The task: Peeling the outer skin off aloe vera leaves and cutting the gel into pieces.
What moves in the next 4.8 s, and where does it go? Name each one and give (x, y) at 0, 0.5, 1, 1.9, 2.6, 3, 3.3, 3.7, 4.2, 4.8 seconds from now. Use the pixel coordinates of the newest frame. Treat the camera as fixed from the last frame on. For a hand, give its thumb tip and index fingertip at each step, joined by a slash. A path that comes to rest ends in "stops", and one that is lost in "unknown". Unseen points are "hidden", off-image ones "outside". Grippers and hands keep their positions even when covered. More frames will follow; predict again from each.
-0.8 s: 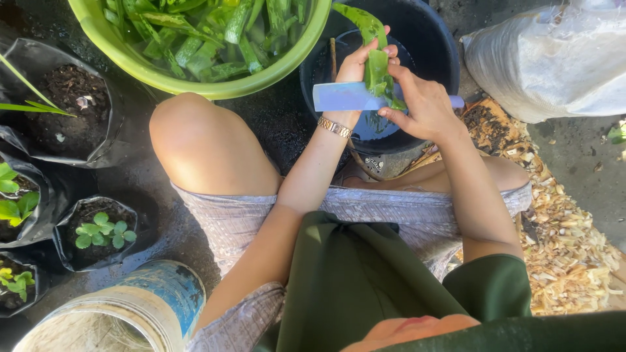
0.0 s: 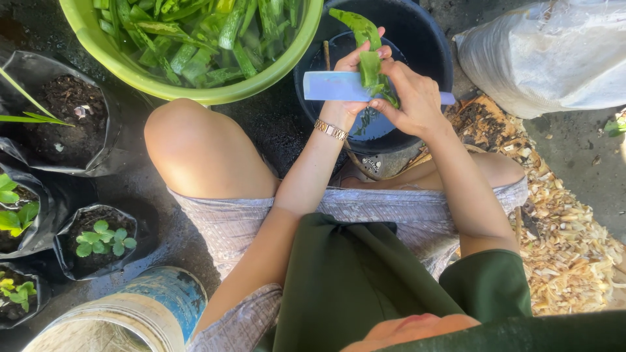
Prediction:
lavender-blue kitchen knife: (370, 88) (372, 113) (373, 111) (375, 108) (374, 105) (375, 100) (370, 94) (374, 90) (377, 75) (417, 69)
aloe vera leaf: (371, 57) (359, 68) (364, 68) (364, 67) (366, 74) (369, 74) (370, 72) (373, 73) (391, 68) (428, 59)
left hand: (367, 41)/(384, 29) (354, 30)/(382, 10) (357, 29)/(382, 8) (344, 20)/(380, 6) (356, 25)/(392, 12) (357, 27)/(391, 15) (359, 27)/(391, 17) (369, 32)/(397, 29) (373, 35)/(404, 40) (400, 72)/(405, 67)
right hand: (369, 104)/(382, 69) (365, 129)/(378, 78) (368, 125)/(379, 80) (379, 123)/(375, 89) (377, 111)/(379, 82) (374, 109)/(377, 84) (375, 105)/(381, 72) (375, 100)/(380, 67) (389, 85)/(395, 72) (428, 48)/(404, 74)

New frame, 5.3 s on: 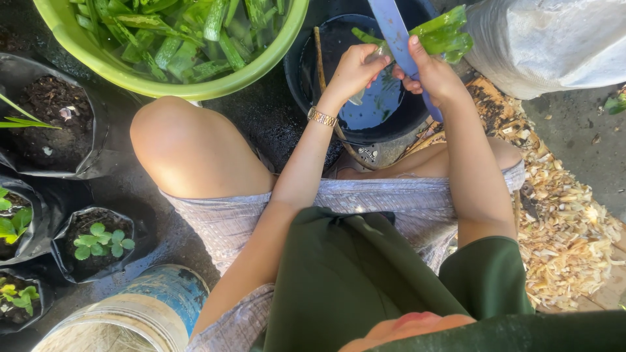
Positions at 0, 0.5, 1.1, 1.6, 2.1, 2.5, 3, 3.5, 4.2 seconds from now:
lavender-blue kitchen knife: (404, 54) (403, 53) (400, 57) (385, 55) (386, 51) (381, 49) (381, 50) (376, 65) (348, 84)
aloe vera leaf: (415, 44) (410, 46) (370, 44) (360, 39) (360, 36) (360, 31) (365, 30) (361, 26) (350, 21)
left hand: (390, 58)/(388, 64) (387, 61)/(395, 50) (352, 29)/(377, 24) (338, 21)/(369, 7) (335, 22)/(373, 5) (338, 24)/(373, 5) (334, 26)/(378, 9) (307, 26)/(373, 4) (297, 24)/outside
right hand: (415, 35)/(397, 68) (413, 34)/(398, 67) (408, 45)/(395, 48) (392, 52)/(389, 58) (395, 52)/(397, 56) (389, 51)/(392, 55) (389, 48)/(393, 55) (369, 71)/(396, 28) (358, 96)/(351, 75)

